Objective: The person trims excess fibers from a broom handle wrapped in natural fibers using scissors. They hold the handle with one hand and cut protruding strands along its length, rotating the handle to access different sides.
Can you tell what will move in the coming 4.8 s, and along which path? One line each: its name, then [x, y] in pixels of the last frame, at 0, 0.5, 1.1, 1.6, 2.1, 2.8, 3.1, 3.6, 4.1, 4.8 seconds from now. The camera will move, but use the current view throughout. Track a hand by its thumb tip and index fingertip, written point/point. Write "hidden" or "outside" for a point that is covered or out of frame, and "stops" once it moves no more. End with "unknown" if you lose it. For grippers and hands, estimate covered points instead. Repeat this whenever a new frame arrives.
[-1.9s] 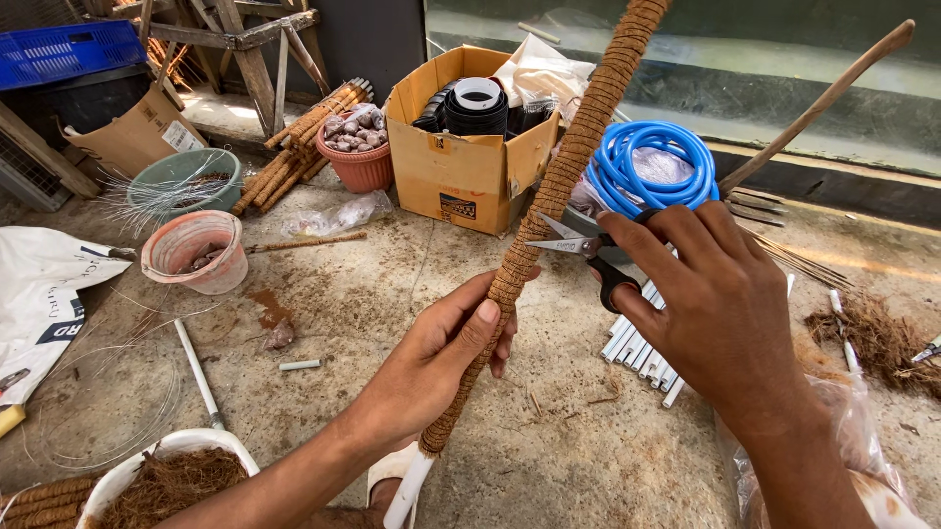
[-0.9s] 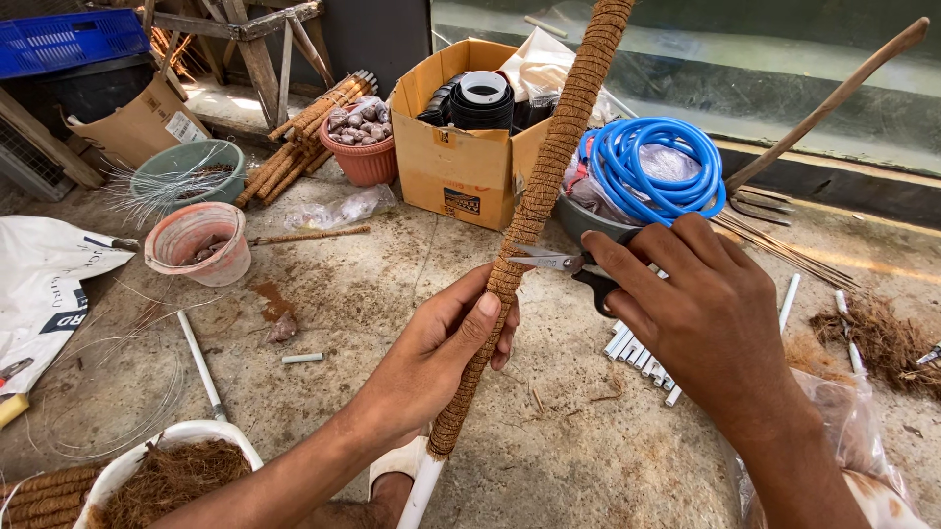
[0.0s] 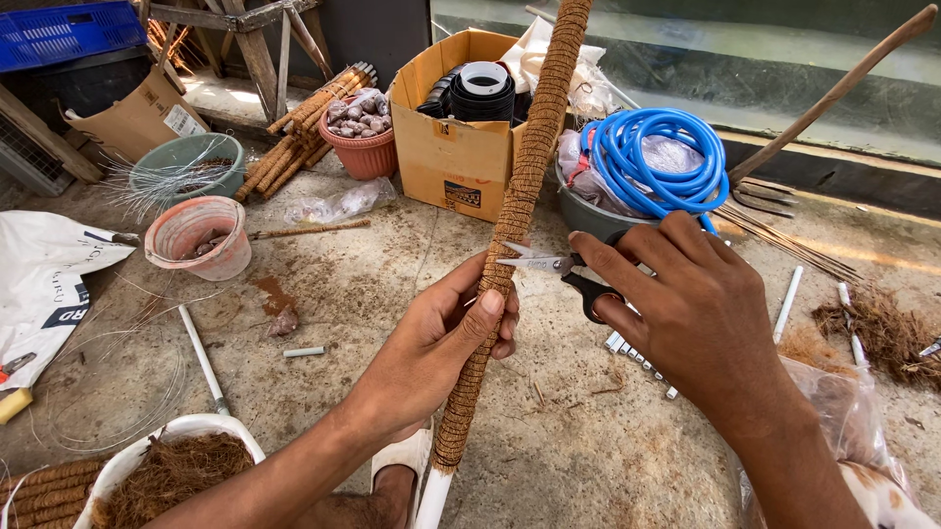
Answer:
left hand: [501, 294]/[528, 271] [493, 287]/[522, 259] [489, 283]/[519, 249] [483, 277]/[515, 241] [482, 277]/[515, 294] [487, 280]/[520, 300] [486, 285]/[520, 283] [491, 297]/[516, 258] [493, 298]/[518, 277] [485, 275]/[512, 235]
right hand: [590, 309]/[584, 244] [596, 289]/[585, 238] [574, 311]/[570, 242] [574, 303]/[573, 247] [575, 306]/[574, 240] [586, 301]/[578, 241] [582, 300]/[581, 231] [574, 311]/[573, 242] [581, 302]/[579, 236] [540, 316]/[543, 274]

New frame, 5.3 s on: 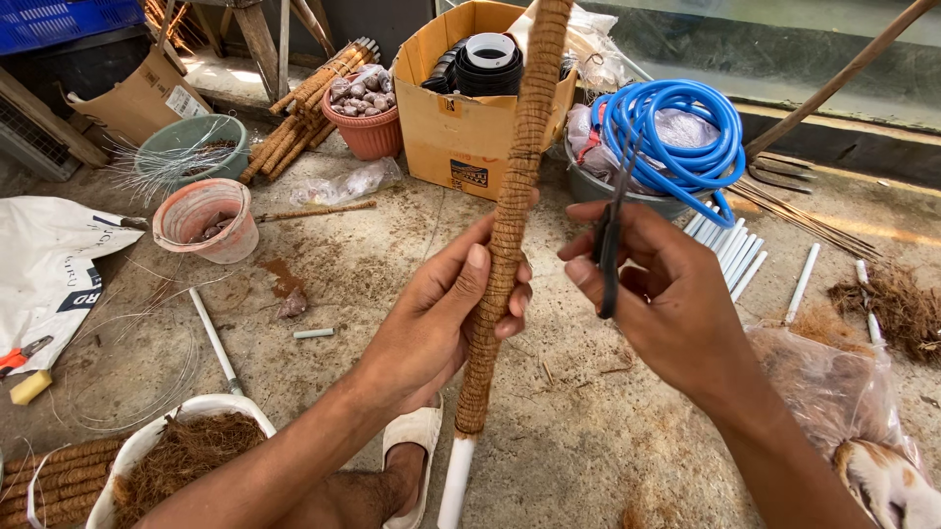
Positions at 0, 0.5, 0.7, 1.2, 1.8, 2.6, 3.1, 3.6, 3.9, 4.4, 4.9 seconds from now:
coir-wrapped pole with white end: [509, 232] [577, 242] [608, 230] [534, 225] [529, 221] [543, 219] [531, 221] [534, 218] [535, 215] [528, 216] [541, 217]
black-handled scissors: [612, 228] [632, 193] [681, 179] [581, 253] [583, 249] [584, 253] [579, 256] [579, 256] [580, 254] [580, 254] [644, 213]
left hand: [480, 252]/[516, 209] [533, 292]/[569, 267] [557, 328]/[592, 316] [530, 287]/[557, 272] [521, 289]/[544, 265] [519, 313]/[521, 221] [527, 302]/[515, 223] [527, 303]/[514, 228] [527, 302]/[514, 226] [524, 300]/[511, 225] [529, 297]/[521, 237]
right hand: [564, 275]/[571, 217] [591, 241]/[583, 202] [623, 222]/[627, 196] [600, 298]/[607, 224] [607, 281]/[602, 225] [600, 304]/[611, 230] [605, 298]/[598, 236] [605, 301]/[601, 239] [602, 295]/[600, 238] [611, 283]/[599, 236] [605, 257]/[625, 198]

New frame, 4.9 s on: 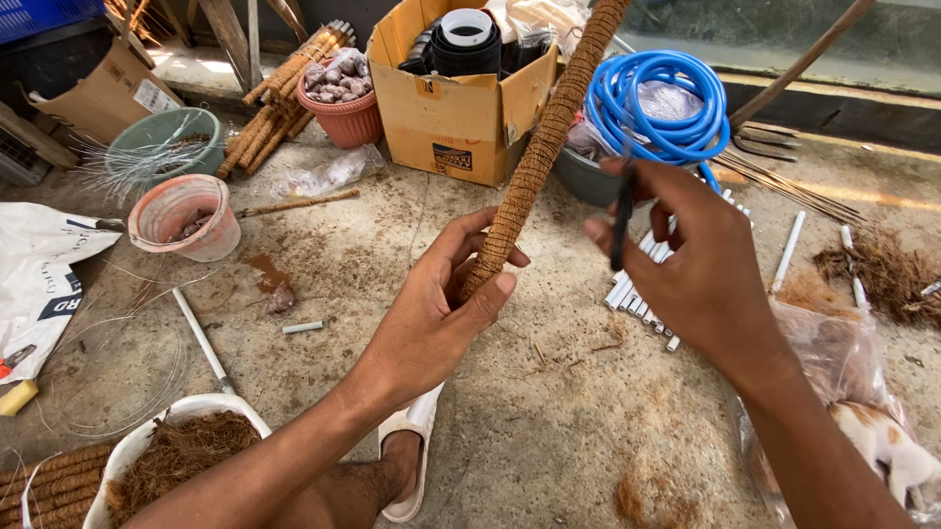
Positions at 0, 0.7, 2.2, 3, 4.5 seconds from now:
coir-wrapped pole with white end: [520, 197] [577, 210] [626, 206] [528, 233] [616, 247]
black-handled scissors: [625, 188] [636, 176] [668, 197] [587, 210] [732, 143]
left hand: [511, 279]/[502, 219] [536, 289]/[559, 286] [569, 309]/[585, 312] [522, 271]/[549, 283] [560, 326]/[576, 335]
right hand: [587, 235]/[605, 174] [583, 230]/[581, 191] [613, 234]/[609, 208] [605, 237]/[613, 182] [665, 178]/[656, 156]

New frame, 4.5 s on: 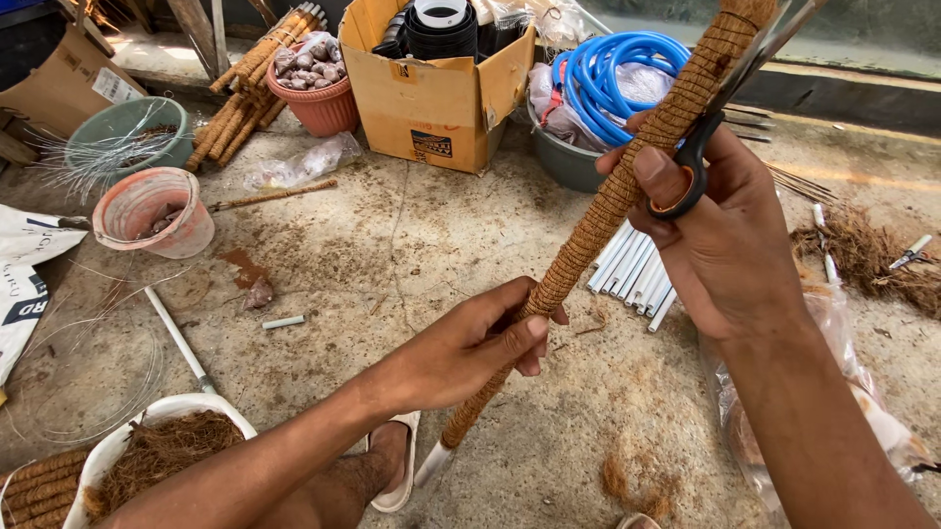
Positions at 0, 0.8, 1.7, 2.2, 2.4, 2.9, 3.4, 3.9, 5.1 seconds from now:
coir-wrapped pole with white end: [594, 235] [586, 243] [538, 245] [508, 246] [505, 244] [515, 244] [555, 258] [551, 250] [543, 249]
black-handled scissors: [709, 125] [674, 143] [611, 183] [576, 221] [574, 226] [611, 190] [665, 154] [633, 175] [658, 163]
left hand: [539, 318]/[557, 326] [562, 329]/[566, 327] [516, 276]/[551, 298] [502, 268]/[540, 259] [505, 267]/[535, 257] [509, 273]/[535, 268] [534, 304]/[555, 327] [533, 305]/[551, 332] [534, 302]/[537, 317]
right hand: [642, 163]/[633, 141] [625, 182]/[622, 157] [609, 216]/[627, 160] [595, 245]/[598, 193] [589, 239]/[588, 196] [604, 211]/[618, 171] [612, 202]/[606, 175] [579, 221]/[579, 187] [620, 186]/[654, 139]

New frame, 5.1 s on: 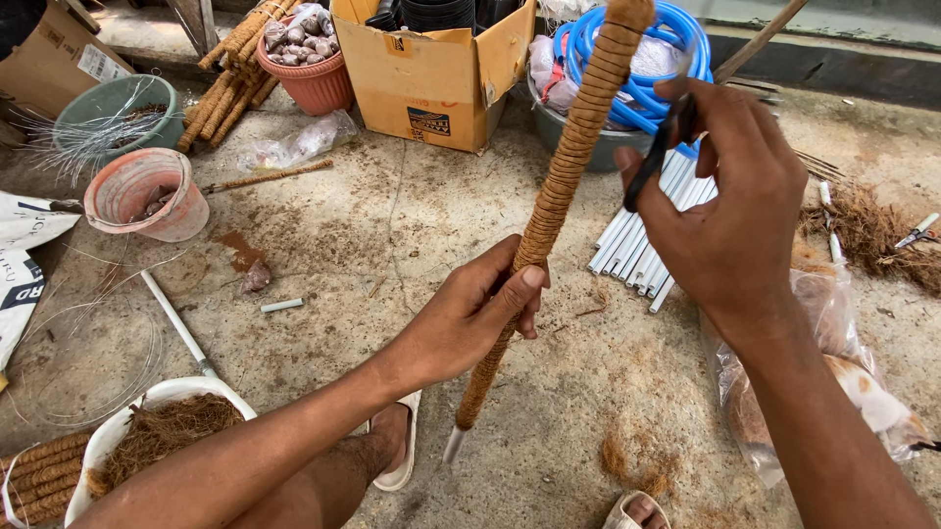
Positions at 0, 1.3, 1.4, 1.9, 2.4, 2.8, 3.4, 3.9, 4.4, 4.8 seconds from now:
coir-wrapped pole with white end: [545, 220] [536, 225] stops
black-handled scissors: [669, 125] [659, 114] [654, 115] [654, 116] [651, 113] [655, 112] [638, 127] [632, 132] [622, 135] [641, 129]
left hand: [536, 276]/[539, 292] [533, 272]/[532, 284] [533, 272]/[534, 286] [529, 268]/[528, 280] [528, 265]/[520, 272] [529, 269]/[527, 274] [500, 236]/[548, 241] stops
right hand: [628, 151]/[666, 98] [652, 139]/[689, 104] [652, 143]/[691, 105] [667, 146]/[701, 102] [645, 147]/[682, 107] [665, 143]/[685, 106] [646, 158]/[676, 103] [634, 162]/[665, 111] [640, 163]/[658, 106] [643, 153]/[665, 113]

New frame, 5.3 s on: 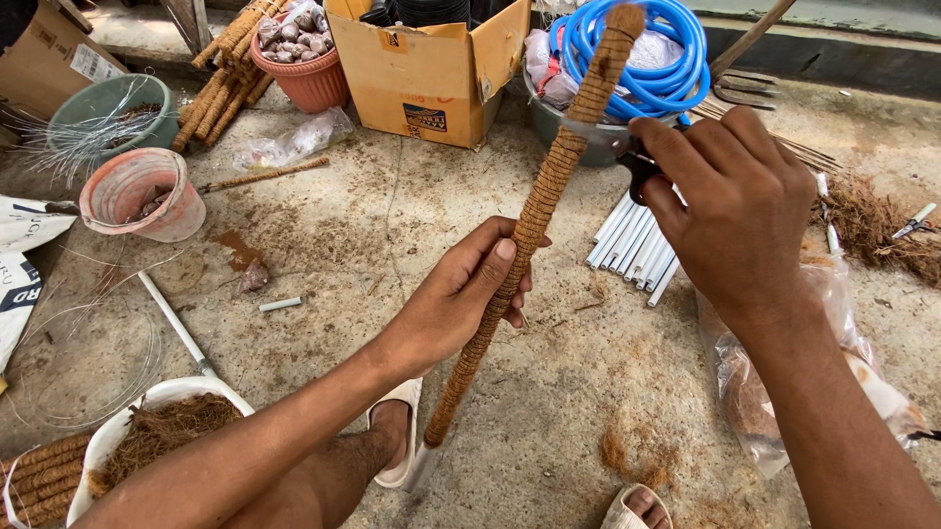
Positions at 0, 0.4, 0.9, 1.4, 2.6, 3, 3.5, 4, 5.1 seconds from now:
coir-wrapped pole with white end: [528, 232] [526, 236] [525, 233] [516, 235] [449, 278] [517, 228] [542, 236] [580, 287] [630, 304]
black-handled scissors: [625, 143] [625, 140] [647, 130] [660, 134] [521, 336] [556, 293] [649, 197] [664, 206] [713, 245]
left hand: [510, 246]/[542, 249] [521, 258]/[525, 245] [520, 255]/[525, 238] [507, 234]/[524, 237] [318, 138]/[381, 137] [497, 190]/[532, 194] [546, 192]/[587, 196] [589, 250]/[619, 267] [652, 288]/[649, 274]
right hand: [634, 156]/[645, 127] [641, 187]/[668, 118] [667, 175]/[687, 124] [641, 188]/[669, 142] [501, 374]/[517, 361] [528, 333]/[530, 312] [632, 232]/[659, 179] [678, 239]/[688, 190] [734, 269]/[743, 220]

